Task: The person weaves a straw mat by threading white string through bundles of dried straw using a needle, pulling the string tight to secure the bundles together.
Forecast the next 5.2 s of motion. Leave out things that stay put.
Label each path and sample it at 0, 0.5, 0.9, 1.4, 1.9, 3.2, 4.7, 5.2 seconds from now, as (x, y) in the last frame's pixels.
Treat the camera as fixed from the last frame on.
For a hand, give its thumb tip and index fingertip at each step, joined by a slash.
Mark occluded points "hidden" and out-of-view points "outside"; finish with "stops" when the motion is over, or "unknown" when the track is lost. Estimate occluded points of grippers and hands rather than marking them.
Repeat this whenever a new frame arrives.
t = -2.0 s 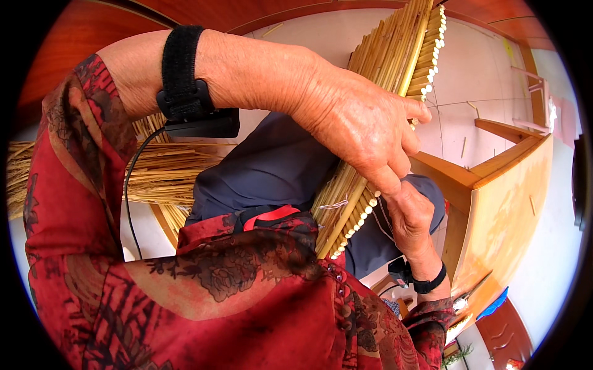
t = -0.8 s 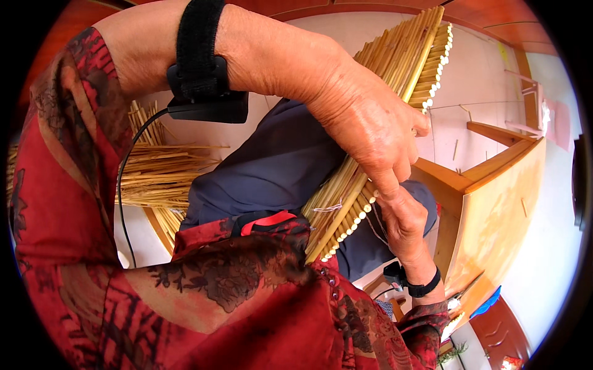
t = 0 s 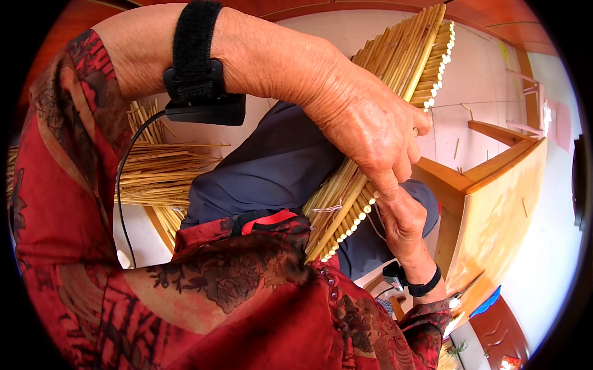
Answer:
woven straw mat: (369, 148) (370, 150) (366, 151) (370, 151) (365, 154) (463, 154) (432, 137) (368, 126)
left hand: (372, 176)/(382, 184) (379, 179)/(385, 185) (377, 179)/(388, 191) (373, 182)/(384, 185) (366, 183)/(373, 183) (496, 67)/(499, 23) unknown
right hand: (379, 199)/(376, 189) (376, 199)/(378, 195) (381, 201)/(378, 201) (376, 199)/(373, 195) (374, 193)/(373, 170) (451, 235)/(472, 242) unknown

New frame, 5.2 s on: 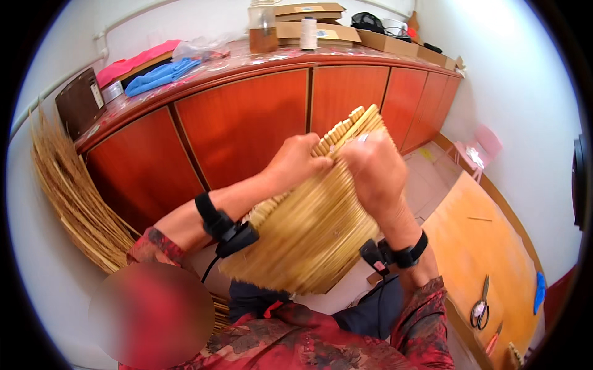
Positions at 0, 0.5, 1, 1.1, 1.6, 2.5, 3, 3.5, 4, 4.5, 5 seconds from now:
woven straw mat: (310, 217) (315, 209) (362, 230) (363, 228) (352, 256) (366, 251) (370, 249) stops
white string: hidden (398, 210) (371, 232) (378, 223) (373, 274) (380, 257) (391, 247) (371, 221) (367, 227) (409, 248) (397, 250)
left hand: (332, 161)/(319, 154) (321, 167)/(310, 161) (365, 207)/(360, 195) (369, 220)/(367, 208) (376, 248)/(374, 243) (382, 229)/(382, 230) (386, 221)/(387, 216) (364, 213)/(365, 219) (351, 207)/(354, 214) (378, 203)/(383, 205) (372, 203)/(377, 207)
right hand: (359, 150)/(361, 149) (492, 251)/(488, 248) (391, 249)/(391, 245) (379, 237)/(378, 232) (383, 250)/(378, 252) (395, 232)/(390, 236) (400, 230)/(399, 232) (389, 235)/(388, 237) (389, 237)/(388, 240) (435, 279)/(435, 281) (416, 274)/(415, 277)

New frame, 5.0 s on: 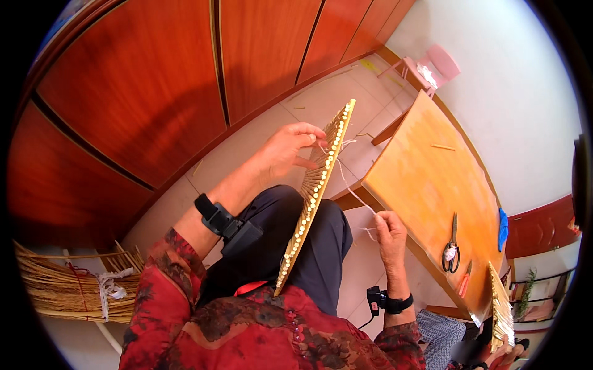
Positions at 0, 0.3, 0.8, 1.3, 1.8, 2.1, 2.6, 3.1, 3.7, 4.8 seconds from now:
woven straw mat: (313, 190) (310, 191) (298, 194) (293, 197) (297, 196) (298, 189) (320, 167) (312, 169) (299, 173) (302, 175)
white string: (352, 191) (353, 177) (371, 174) (370, 205) (374, 199) (372, 188) (330, 215) (278, 176) (310, 172) (296, 239)
metal needle: hidden hidden (449, 195) (425, 217) (429, 215) hidden hidden hidden hidden (292, 148)
left hand: (312, 134)/(319, 138) (331, 150)/(319, 133) (319, 161)/(314, 138) (315, 153)/(311, 140) (312, 165)/(309, 155) (303, 174)/(306, 164) (283, 166)/(286, 142) (262, 213)/(267, 175) (264, 186)/(268, 158) (268, 193)/(271, 161)
right hand: (379, 217)/(378, 220) (397, 208)/(392, 210) (450, 188)/(443, 188) (414, 208)/(408, 213) (420, 205)/(411, 208) (424, 230)/(416, 224) (406, 234)/(399, 227) (295, 200)/(304, 188) (367, 144)/(371, 127) (313, 163)/(309, 154)

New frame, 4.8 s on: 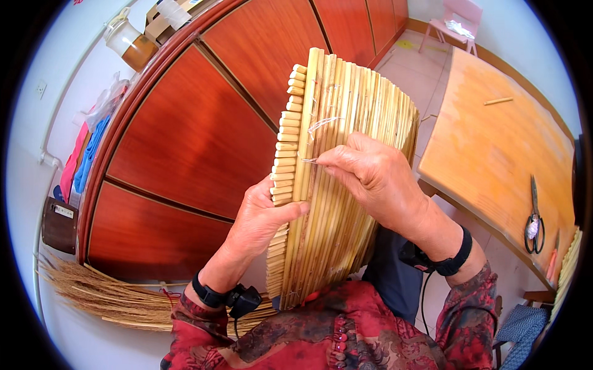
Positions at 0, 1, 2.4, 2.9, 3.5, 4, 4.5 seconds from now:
woven straw mat: (338, 180) (340, 176) (408, 193) (388, 207) (394, 193) stops
white string: (334, 240) (334, 232) (407, 244) hidden hidden hidden hidden
left hand: (307, 204)/(306, 176) (313, 207)/(312, 175) (379, 238)/(398, 198) (397, 251)/(411, 203) (410, 241)/(418, 190) stops
right hand: (336, 168)/(329, 161) (339, 172)/(332, 161) (423, 218)/(415, 207) (447, 231)/(442, 220) (454, 214)/(448, 208) (449, 211)/(445, 204) (452, 210)/(445, 202)

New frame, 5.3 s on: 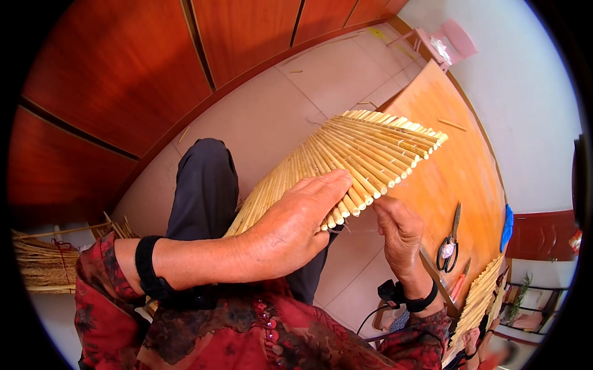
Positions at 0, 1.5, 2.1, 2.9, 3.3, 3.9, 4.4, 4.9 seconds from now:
woven straw mat: (320, 173) (317, 170) (320, 171) (320, 168) (320, 165) (319, 167) (320, 165) (323, 160)
white string: hidden hidden hidden hidden hidden (353, 218) (354, 218) (340, 203)
left hand: (322, 228)/(347, 177) (318, 227)/(349, 174) (325, 235)/(349, 180) (320, 228)/(351, 172) (321, 223)/(351, 171) (323, 220)/(350, 173) (324, 214)/(347, 166) (324, 202)/(362, 164)
right hand: (375, 208)/(371, 201) (372, 203)/(367, 195) (377, 211)/(372, 204) (373, 200)/(368, 197) (375, 195)/(367, 182) (376, 186)/(372, 174) (376, 183)/(371, 169) (379, 167)/(368, 159)

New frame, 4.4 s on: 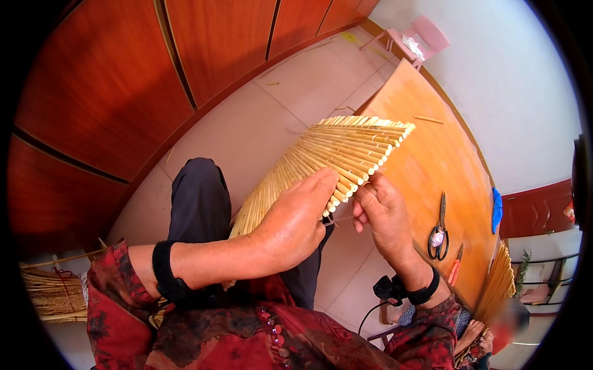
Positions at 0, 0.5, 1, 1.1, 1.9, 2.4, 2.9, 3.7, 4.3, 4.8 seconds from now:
woven straw mat: (306, 176) (308, 171) (258, 144) (211, 161) (219, 218) (216, 203) (215, 200) (227, 180) (229, 170) (240, 166)
white string: (341, 219) (327, 208) (291, 166) (291, 166) (221, 265) (225, 257) (223, 254) (364, 178) (289, 199) (288, 200)
left hand: (314, 219)/(331, 174) (314, 208)/(344, 170) (239, 157)/(280, 130) (197, 167)/(249, 157) (217, 226)/(234, 228) (215, 227)/(225, 223) (215, 227)/(221, 223) (234, 205)/(245, 203) (232, 221)/(227, 197) (235, 211)/(237, 202)
right hand: (358, 186)/(352, 174) (360, 171)/(349, 165) (406, 122)/(398, 106) (383, 133)/(365, 123) (247, 234)/(246, 239) (237, 224)/(235, 227) (233, 219)/(234, 222) (519, 133)/(516, 125) (261, 193)/(254, 198) (273, 190)/(268, 202)

